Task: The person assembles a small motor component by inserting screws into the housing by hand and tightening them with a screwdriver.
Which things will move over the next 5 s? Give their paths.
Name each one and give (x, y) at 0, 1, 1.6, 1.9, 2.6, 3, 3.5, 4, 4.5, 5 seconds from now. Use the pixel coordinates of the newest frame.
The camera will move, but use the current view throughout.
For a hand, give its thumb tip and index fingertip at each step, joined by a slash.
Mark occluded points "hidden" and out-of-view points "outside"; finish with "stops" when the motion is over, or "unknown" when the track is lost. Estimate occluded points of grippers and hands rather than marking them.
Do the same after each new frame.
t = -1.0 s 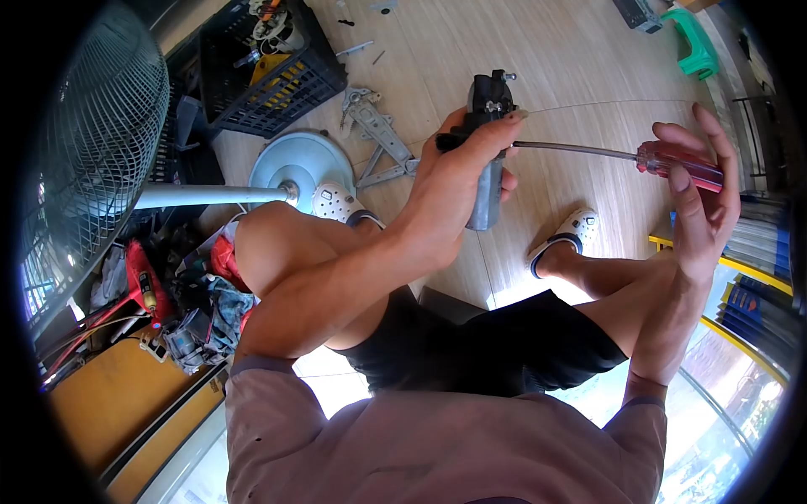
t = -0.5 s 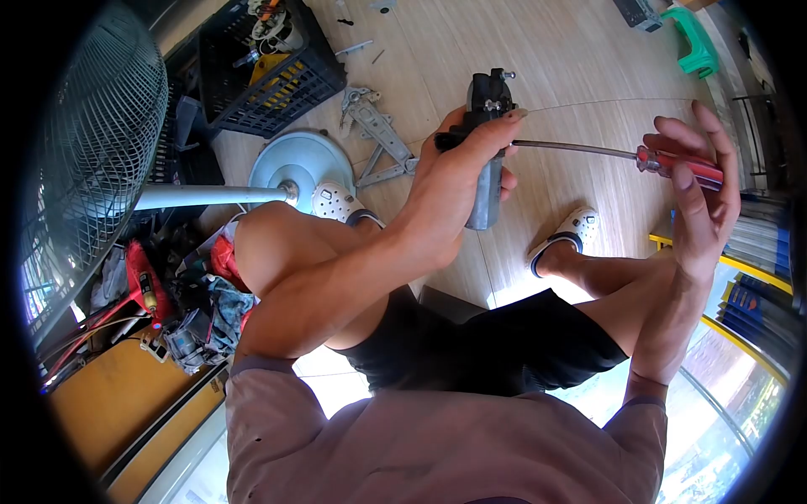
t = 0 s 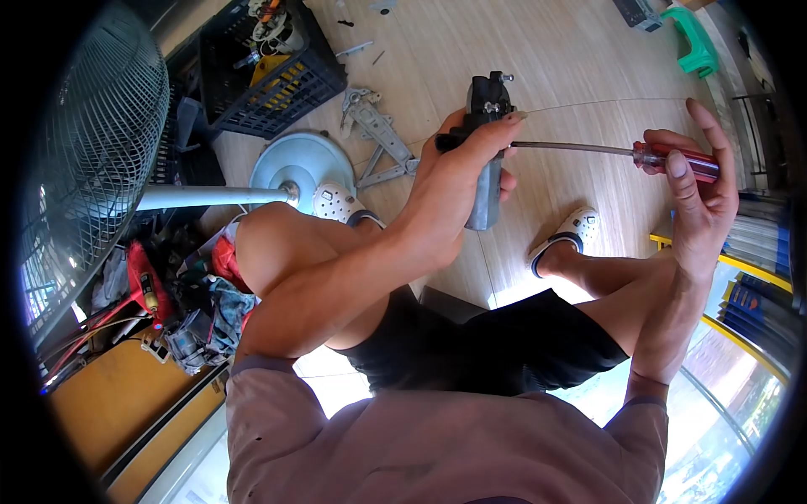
black and gray motor assembly: (485, 151) (489, 150) (492, 150) (491, 151) (492, 152) (491, 152) (494, 143) (491, 120) (483, 110) (473, 105)
red-handled screwdriver: (632, 152) (634, 157) (636, 157) (635, 155) (636, 156) (636, 157) (643, 150) (643, 140) (635, 124) (630, 123)
left hand: (508, 118)/(507, 125) (512, 119)/(513, 126) (514, 119)/(514, 124) (515, 121)/(514, 127) (516, 123)/(515, 129) (516, 121)/(514, 129) (497, 99)/(516, 114) (425, 62)/(512, 91) (441, 56)/(500, 79) (438, 61)/(490, 67)
right hand: (673, 158)/(685, 103) (676, 166)/(694, 107) (681, 172)/(693, 111) (678, 159)/(689, 106) (681, 169)/(689, 109) (683, 166)/(695, 107) (689, 153)/(694, 108) (695, 140)/(689, 107) (688, 123)/(672, 93) (685, 121)/(671, 92)

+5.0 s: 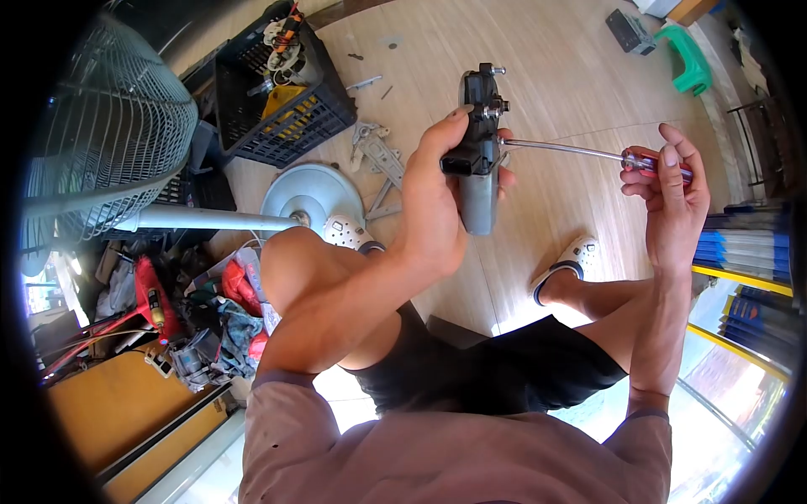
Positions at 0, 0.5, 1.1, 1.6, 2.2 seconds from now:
red-handled screwdriver: (618, 157) (622, 154) (627, 165) (629, 170) (632, 175)
left hand: (449, 113)/(493, 116) (460, 115)/(501, 119) (459, 113)/(504, 124) (453, 115)/(507, 128) (457, 116)/(512, 134)
right hand: (668, 151)/(656, 124) (663, 154)/(662, 122) (672, 170)/(673, 129) (675, 179)/(683, 136) (672, 189)/(691, 135)

